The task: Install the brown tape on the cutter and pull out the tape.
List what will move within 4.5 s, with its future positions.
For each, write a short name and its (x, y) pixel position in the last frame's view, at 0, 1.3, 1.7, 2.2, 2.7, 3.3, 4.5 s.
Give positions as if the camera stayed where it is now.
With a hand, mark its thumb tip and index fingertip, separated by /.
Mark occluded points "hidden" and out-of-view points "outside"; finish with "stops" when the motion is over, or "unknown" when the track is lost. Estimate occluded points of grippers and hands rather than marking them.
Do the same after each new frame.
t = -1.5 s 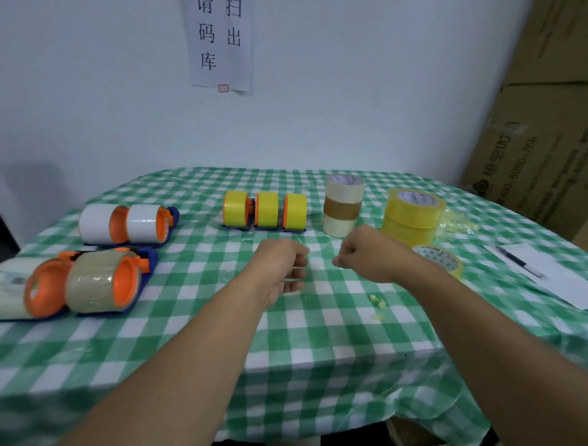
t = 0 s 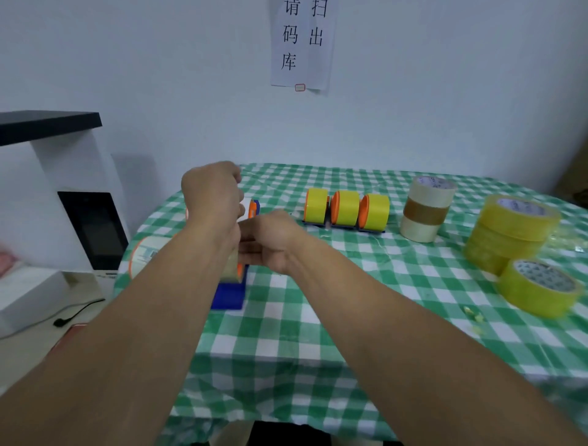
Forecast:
orange and blue tape dispenser: (231, 283) (384, 181) (378, 186) (380, 188) (376, 186) (364, 176) (364, 185)
brown tape roll: (231, 266) (365, 181) (359, 192) (369, 209) (370, 213) (372, 203) (444, 158)
left hand: (237, 177)/(234, 175) (349, 164)/(373, 171) (344, 174)/(361, 184) (359, 195)/(383, 203) (360, 198)/(380, 202) (346, 184)/(362, 194) (362, 189)/(370, 197)
right hand: (232, 240)/(231, 233) (401, 174)/(400, 189) (393, 179)/(397, 196) (382, 185)/(366, 203) (379, 194)/(367, 211) (366, 226)/(376, 190) (428, 154)/(458, 139)

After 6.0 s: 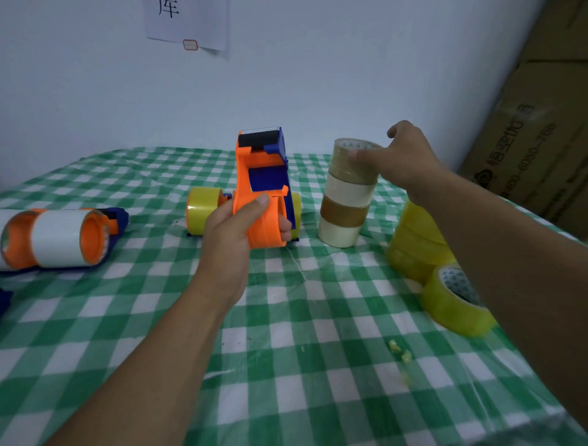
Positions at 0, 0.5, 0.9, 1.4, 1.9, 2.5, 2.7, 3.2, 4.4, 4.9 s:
orange and blue tape dispenser: (263, 189) (303, 212) (327, 235) (321, 229) (267, 204) (243, 158) (242, 156) (253, 161) (271, 182) (268, 182)
yellowish clear tape roll: (457, 301) (457, 301) (465, 307) (465, 295) (343, 230) (276, 201) (278, 199) (267, 209) (269, 230) (267, 229)
left hand: (264, 198)/(277, 208) (313, 213)/(318, 219) (343, 235)/(342, 243) (333, 223)/(337, 229) (276, 204)/(285, 215) (243, 164)/(251, 190) (244, 166)/(249, 188) (233, 171)/(257, 194) (263, 212)/(280, 208) (264, 216)/(281, 206)
right hand: (352, 145)/(387, 132) (384, 195)/(404, 195) (427, 276)/(446, 270) (451, 261)/(456, 260) (351, 199)/(358, 184) (285, 180)/(294, 166) (283, 178)/(286, 175) (277, 193)/(268, 197) (280, 205)/(271, 224) (278, 238)/(275, 199)

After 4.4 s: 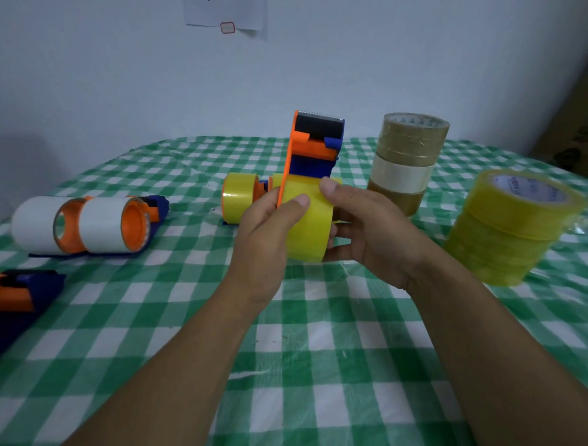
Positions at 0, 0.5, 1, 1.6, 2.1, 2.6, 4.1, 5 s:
orange and blue tape dispenser: (311, 164) (307, 164) (318, 166) (312, 169) (304, 165) (308, 175) (306, 183) (315, 179)
left hand: (301, 199)/(321, 194) (302, 203)/(322, 192) (310, 227)/(331, 200) (311, 229)/(330, 201) (314, 200)/(329, 203) (319, 220)/(334, 206) (316, 215)/(329, 212) (323, 236)/(334, 207)
right hand: (320, 190)/(310, 212) (317, 228)/(314, 184) (319, 210)/(322, 193) (315, 199)/(315, 192) (310, 182)/(315, 196) (329, 149)/(327, 167) (314, 169)/(316, 175) (327, 122)/(333, 135)

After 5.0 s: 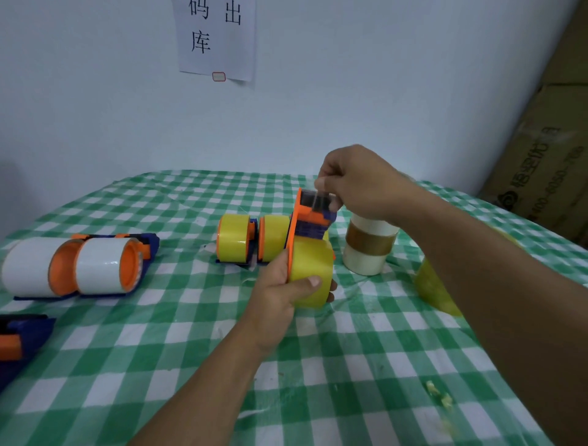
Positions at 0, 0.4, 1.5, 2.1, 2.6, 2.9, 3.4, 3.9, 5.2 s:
orange and blue tape dispenser: (309, 228) (309, 228) (309, 234) (308, 231) (300, 238) (295, 238) (295, 242) (299, 243) (300, 243)
yellowish clear tape roll: (311, 272) (306, 273) (305, 282) (304, 277) (297, 284) (292, 285) (290, 290) (293, 291) (296, 293)
left hand: (317, 279)/(324, 251) (310, 252)/(322, 254) (310, 249)/(323, 260) (312, 262)/(320, 262) (289, 237)/(312, 249) (289, 236)/(309, 252) (292, 240)/(312, 263) (288, 242)/(313, 262) (309, 247)/(316, 269)
right hand: (318, 179)/(323, 189) (311, 179)/(317, 189) (312, 175)/(316, 186) (315, 172)/(318, 182) (306, 185)/(310, 192) (309, 188)/(314, 196) (303, 191)/(322, 194) (310, 190)/(314, 199) (288, 187)/(307, 198)

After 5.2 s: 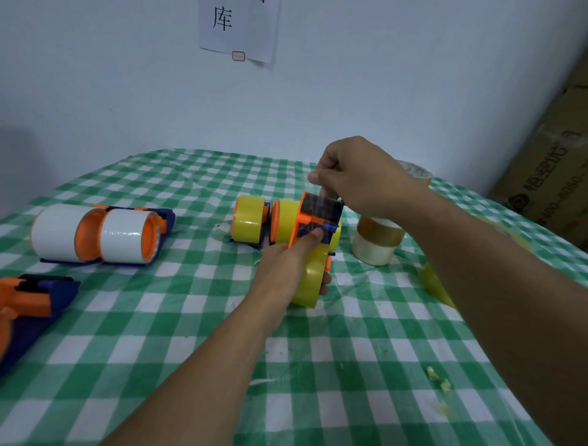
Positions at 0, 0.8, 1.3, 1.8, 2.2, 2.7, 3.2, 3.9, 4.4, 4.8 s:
left hand: (325, 232)/(329, 255) (332, 235)/(329, 257) (326, 233)/(324, 252) (330, 234)/(326, 254) (336, 239)/(325, 258) (319, 225)/(322, 237) (323, 227)/(328, 248) (341, 249)/(333, 250) (344, 271)/(333, 259) (344, 274)/(334, 260)
right hand: (309, 172)/(327, 185) (306, 171)/(319, 184) (302, 170)/(315, 181) (305, 170)/(318, 181) (314, 171)/(323, 181) (325, 175)/(329, 184) (324, 169)/(329, 179) (330, 159)/(343, 173) (341, 161)/(342, 178) (340, 157)/(343, 168)

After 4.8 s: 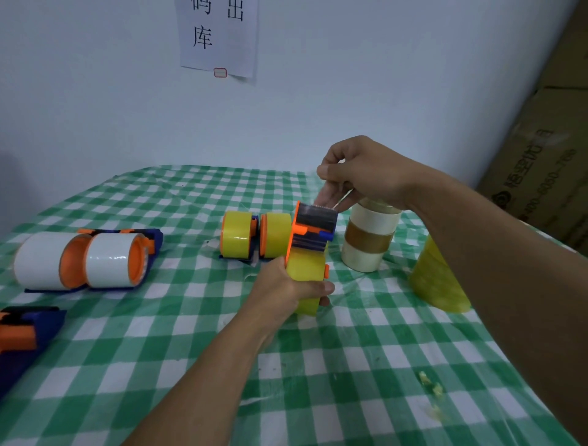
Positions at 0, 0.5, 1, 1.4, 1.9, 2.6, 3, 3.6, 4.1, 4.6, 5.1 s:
orange and blue tape dispenser: (311, 238) (312, 238) (313, 238) (311, 234) (316, 235) (319, 245) (318, 247) (320, 249) (323, 247) (317, 239) (313, 237)
yellowish clear tape roll: (306, 280) (307, 281) (304, 281) (301, 276) (314, 283) (310, 297) (309, 299) (311, 300) (314, 302) (314, 293) (313, 289)
left hand: (332, 285)/(322, 271) (321, 268)/(325, 267) (318, 276)/(321, 270) (282, 263)/(302, 259) (318, 248)/(316, 236) (306, 252)/(327, 254) (311, 249)/(334, 257) (316, 254)/(323, 251) (330, 261)/(333, 251) (311, 261)/(322, 248) (315, 260)/(318, 242)
right hand: (321, 171)/(325, 182) (316, 163)/(322, 176) (323, 169)/(332, 186) (321, 159)/(325, 172) (319, 150)/(327, 166) (328, 169)/(318, 174) (326, 167)/(324, 178) (319, 188)/(328, 194) (312, 214)/(325, 219) (309, 207)/(318, 212) (307, 205)/(296, 211)

